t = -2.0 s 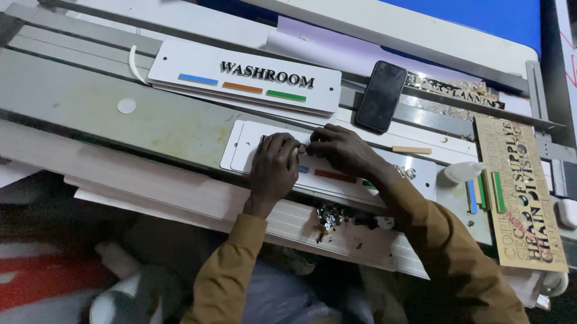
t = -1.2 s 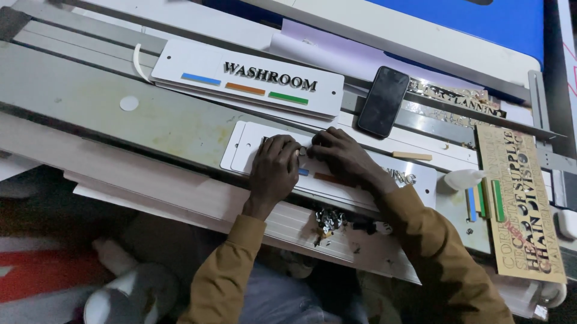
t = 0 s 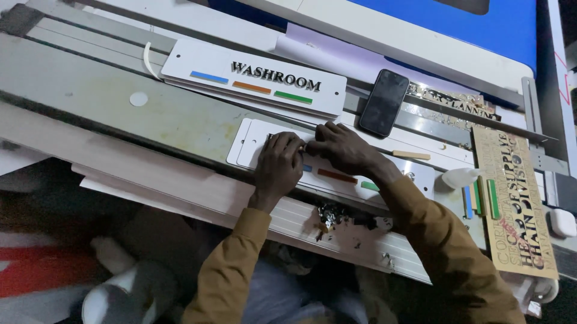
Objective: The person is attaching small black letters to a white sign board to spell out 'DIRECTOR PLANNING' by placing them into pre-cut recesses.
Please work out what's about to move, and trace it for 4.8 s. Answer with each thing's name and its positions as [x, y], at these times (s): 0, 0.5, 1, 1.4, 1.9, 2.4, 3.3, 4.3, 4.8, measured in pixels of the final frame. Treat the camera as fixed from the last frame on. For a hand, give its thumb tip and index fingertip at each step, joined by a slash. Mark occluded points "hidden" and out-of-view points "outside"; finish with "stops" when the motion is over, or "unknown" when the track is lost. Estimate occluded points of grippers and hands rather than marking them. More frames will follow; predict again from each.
left hand: [297, 149]/[304, 147] [299, 148]/[307, 145] [308, 154]/[311, 152] [301, 154]/[310, 150] [305, 150]/[310, 145] [295, 147]/[307, 144] [302, 147]/[305, 152] [306, 151]/[310, 144] [311, 139]/[310, 134]
right hand: [320, 155]/[315, 155] [338, 151]/[333, 143] [344, 156]/[339, 147] [343, 153]/[343, 145] [343, 153]/[343, 143] [345, 152]/[344, 141] [340, 159]/[343, 139] stops

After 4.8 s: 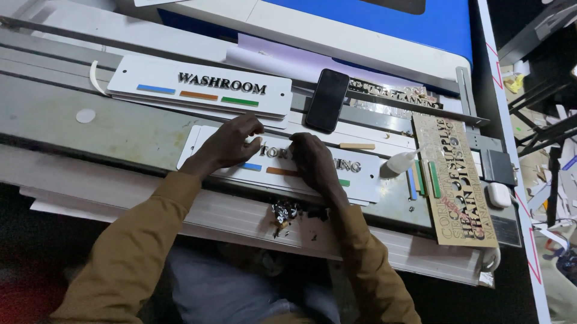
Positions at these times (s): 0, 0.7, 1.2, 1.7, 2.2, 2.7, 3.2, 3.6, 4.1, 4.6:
small scrap of gold protective film: [263, 150] [263, 150] [263, 150] [263, 150] [263, 150] [263, 150] [266, 149] [272, 154] [285, 171] [288, 198]
left hand: [259, 140]/[259, 136] [258, 144]/[259, 145] [253, 148]/[257, 149] [250, 152]/[256, 153] [253, 153]/[258, 154] [254, 153]/[258, 154] [253, 153]/[259, 154] [254, 153]/[258, 153] [278, 173]/[281, 170] [289, 198]/[291, 196]
right hand: [293, 156]/[292, 136] [294, 154]/[292, 137] [292, 151]/[290, 144] [275, 145]/[270, 146] [271, 151]/[274, 150] [277, 150]/[274, 147] [276, 152]/[275, 145] [282, 154]/[279, 150] [287, 174]/[285, 173] [292, 196]/[290, 195]

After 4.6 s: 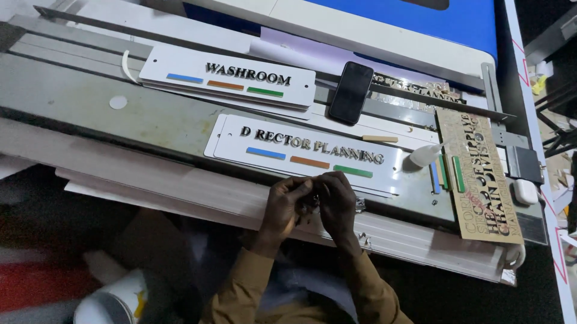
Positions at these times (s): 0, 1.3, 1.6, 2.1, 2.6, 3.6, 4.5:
left hand: [315, 182]/[317, 180] [293, 189]/[292, 180] [301, 194]/[299, 192] [285, 140]/[288, 137] [284, 137]/[287, 136] [293, 145]/[292, 136] [294, 146]/[293, 137]
right hand: [317, 181]/[314, 181] [313, 181]/[306, 170] [315, 179]/[308, 168] [307, 141]/[305, 139] stops

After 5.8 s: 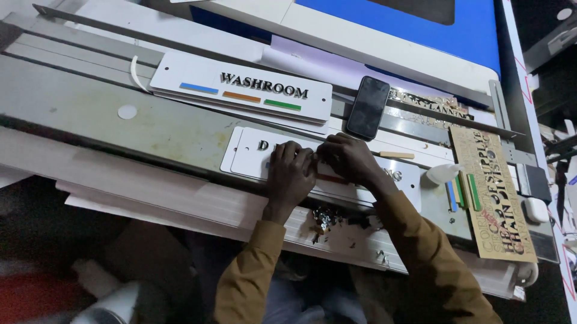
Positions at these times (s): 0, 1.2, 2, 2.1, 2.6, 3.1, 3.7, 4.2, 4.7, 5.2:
small scrap of gold protective film: hidden hidden [309, 156] [310, 155] [333, 152] [338, 184] [352, 205] hidden hidden hidden
left hand: [315, 160]/[311, 156] [312, 160]/[313, 153] [298, 153]/[300, 156] [299, 153]/[301, 155] [302, 155]/[303, 157] [334, 187]/[337, 186] [347, 205]/[349, 205] [333, 201]/[325, 210] [320, 203]/[329, 201] [312, 160]/[315, 157]
right hand: [323, 159]/[323, 156] [323, 154]/[324, 154] [313, 160]/[316, 159] [313, 158]/[317, 157] [335, 153]/[333, 152] [336, 186]/[332, 186] [353, 204]/[350, 203] [344, 198]/[343, 193] [349, 196]/[343, 189] [332, 159]/[331, 157]

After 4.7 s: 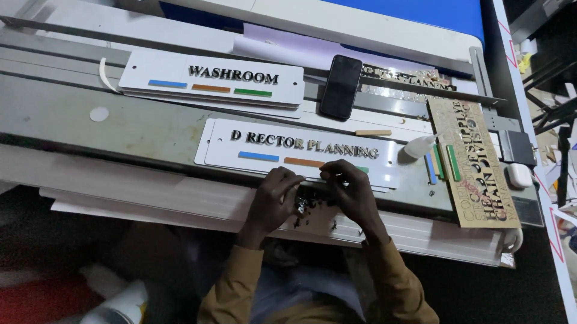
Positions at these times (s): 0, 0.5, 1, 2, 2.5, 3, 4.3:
left hand: [297, 184]/[305, 182] [288, 143]/[290, 139] [298, 145]/[292, 142] [297, 148]/[294, 143] [301, 146]/[293, 145] [295, 147]/[294, 143] [295, 148]/[297, 142]
right hand: [324, 175]/[318, 168] [308, 140]/[306, 138] [305, 138]/[303, 139] [307, 135]/[304, 135] [305, 139]/[303, 137] [314, 141]/[308, 137] [313, 142]/[310, 140]

